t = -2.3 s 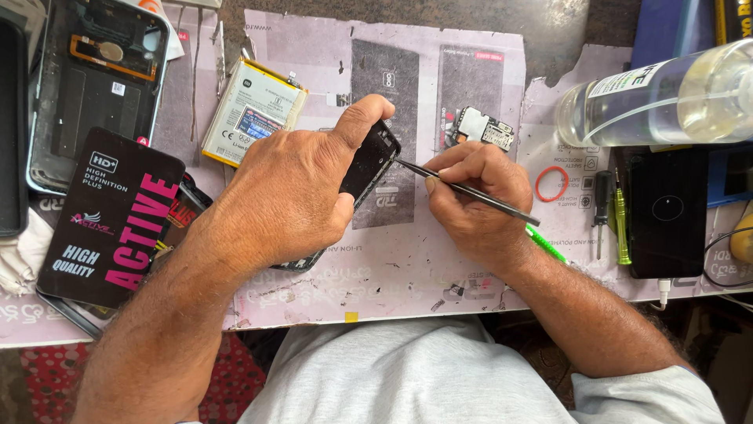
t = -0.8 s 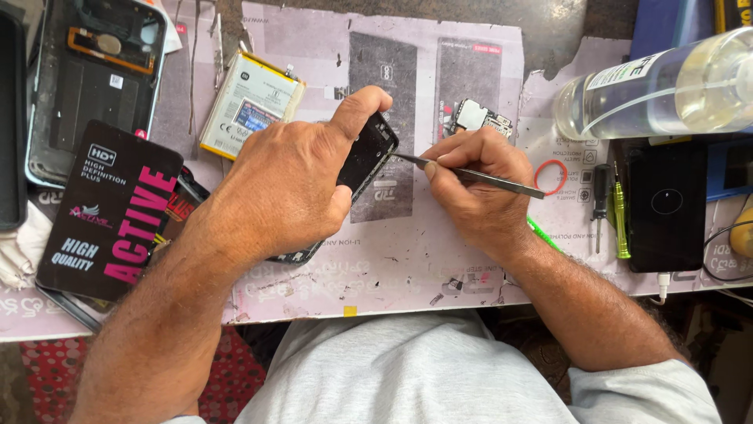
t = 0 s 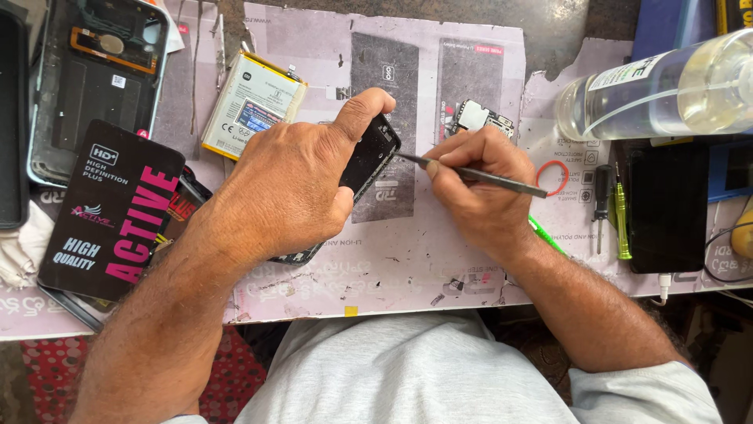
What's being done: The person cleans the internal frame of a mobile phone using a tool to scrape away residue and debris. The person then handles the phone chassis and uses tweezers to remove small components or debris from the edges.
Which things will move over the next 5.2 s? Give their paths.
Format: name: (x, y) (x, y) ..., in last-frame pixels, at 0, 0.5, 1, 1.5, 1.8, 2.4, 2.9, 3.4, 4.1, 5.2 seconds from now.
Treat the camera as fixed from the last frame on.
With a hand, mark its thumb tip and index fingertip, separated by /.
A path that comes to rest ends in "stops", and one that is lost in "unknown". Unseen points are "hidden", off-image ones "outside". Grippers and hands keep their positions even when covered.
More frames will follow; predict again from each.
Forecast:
dark metal tweezers: (471, 174) (469, 178) (466, 220) (422, 244) stops
left hand: (332, 188)/(377, 97) (331, 189)/(377, 98) (331, 188)/(378, 99) (327, 187)/(373, 100) (322, 184)/(371, 98) (319, 179)/(366, 92) (324, 177)/(364, 91) (322, 176)/(362, 87) (320, 179)/(362, 85) (315, 187)/(358, 91)
right hand: (435, 163)/(451, 163) (432, 175)/(449, 173) (429, 217)/(448, 208) (443, 208)/(436, 197) (400, 168)/(404, 159) (403, 191)/(414, 184) (398, 175)/(409, 171) (390, 166)/(399, 164) (385, 168)/(384, 157) (409, 230)/(427, 205)

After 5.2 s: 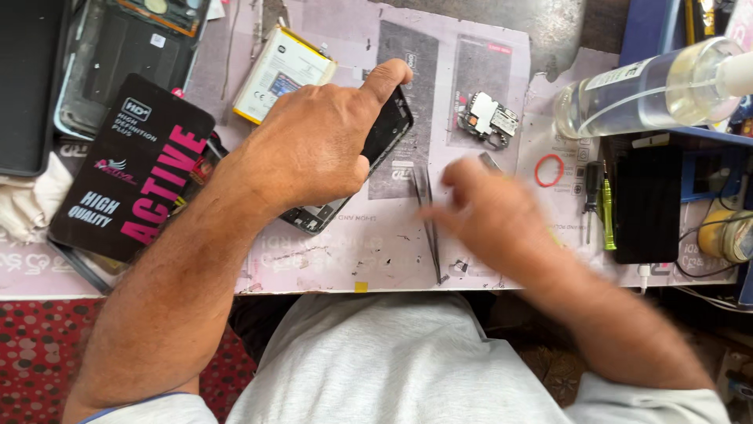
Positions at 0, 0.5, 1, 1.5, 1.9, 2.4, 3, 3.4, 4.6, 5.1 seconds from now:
dark metal tweezers: (429, 226) (451, 201) (459, 194) (459, 194) (463, 181) (471, 170) (477, 156) (474, 163) (474, 159) (479, 155)
right hand: (424, 206)/(442, 184) (441, 199)/(446, 185) (433, 185)/(419, 168) (418, 183)/(426, 173) (427, 173)/(439, 168) (445, 153)/(460, 153) (448, 144)/(461, 145) (449, 144)/(464, 145) (452, 144)/(467, 144) (455, 142)/(470, 142)

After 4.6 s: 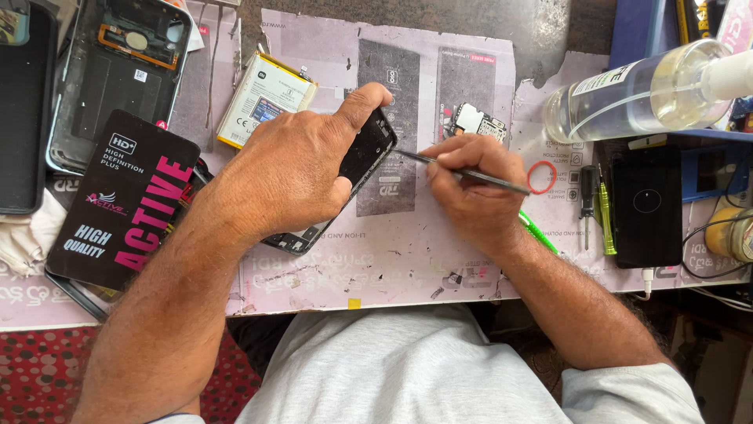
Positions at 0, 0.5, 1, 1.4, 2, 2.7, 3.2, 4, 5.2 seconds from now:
black phone chassis frame: (347, 171) (347, 168) (346, 168) (347, 166) (341, 179) (351, 172) (332, 155) (317, 150) (324, 146)
dark metal tweezers: (462, 172) (467, 167) (461, 172) (472, 164) (500, 154) (475, 200) (460, 216) (436, 240) (442, 239)
left hand: (330, 178)/(376, 91) (330, 177)/(377, 91) (329, 176)/(377, 89) (327, 179)/(373, 90) (347, 192)/(396, 92) (362, 205)/(382, 113) (351, 190)/(362, 120) (341, 183)/(354, 124) (361, 180)/(363, 131)
right hand: (437, 159)/(451, 159) (441, 157)/(454, 157) (434, 160)/(450, 161) (437, 159)/(452, 160) (486, 155)/(482, 148) (446, 182)/(446, 183) (444, 208)/(416, 214) (410, 245)/(420, 228) (409, 227)/(429, 226)

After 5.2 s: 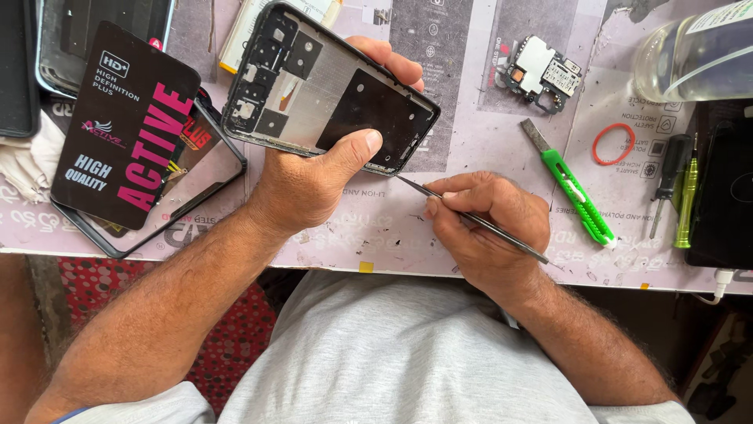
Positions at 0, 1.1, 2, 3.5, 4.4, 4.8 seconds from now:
black phone chassis frame: (329, 92) (331, 93) (340, 93) (340, 99) (346, 112) (327, 83)
dark metal tweezers: (472, 218) (484, 208) (487, 209) (488, 224) (487, 233) (482, 203)
left hand: (375, 140)/(383, 72) (379, 139)/(389, 73) (382, 140)/(393, 79) (383, 145)/(396, 86) (381, 153)/(407, 101) (370, 140)/(387, 54)
right hand: (434, 198)/(459, 201) (443, 191)/(467, 197) (444, 189)/(470, 194) (437, 196)/(462, 204) (440, 196)/(466, 205) (441, 191)/(468, 190)

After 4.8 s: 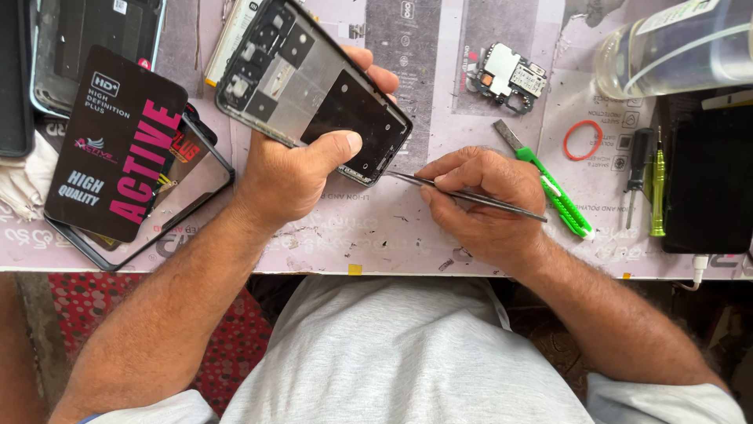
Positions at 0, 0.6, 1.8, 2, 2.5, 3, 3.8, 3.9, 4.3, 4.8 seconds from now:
dark metal tweezers: (466, 197) (464, 195) (469, 198) (478, 189) (477, 189) (483, 182) (483, 188) (479, 189) (476, 191) (484, 188)
right hand: (427, 188)/(452, 184) (423, 187)/(446, 188) (429, 186)/(455, 187) (431, 181)/(455, 182) stops

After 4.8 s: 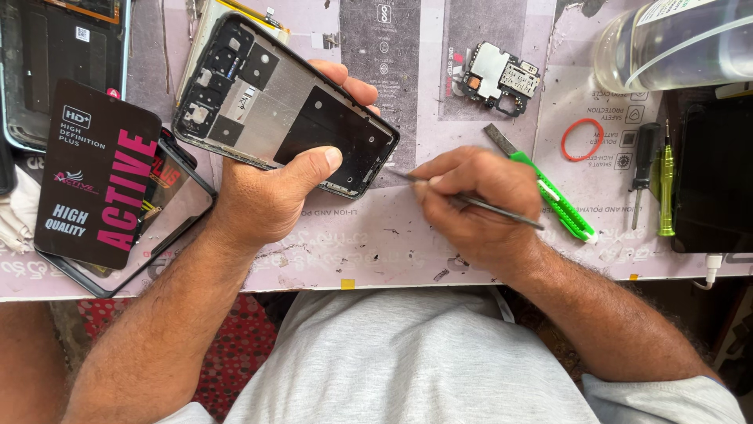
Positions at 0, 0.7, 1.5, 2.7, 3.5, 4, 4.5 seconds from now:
dark metal tweezers: (466, 199) (465, 193) (469, 185) (478, 180) (478, 179) (483, 177) (477, 186)
left hand: (338, 157)/(336, 84) (333, 159)/(336, 79) (338, 153)/(341, 68) (336, 157)/(338, 76) (352, 146)/(354, 55) (340, 157)/(344, 76) (325, 161)/(342, 71)
right hand: (415, 190)/(440, 193) (422, 178)/(446, 180) (423, 176)/(447, 180) (433, 165)/(455, 168) (441, 163)/(461, 163) (444, 161)/(465, 161) (435, 174)/(457, 176)

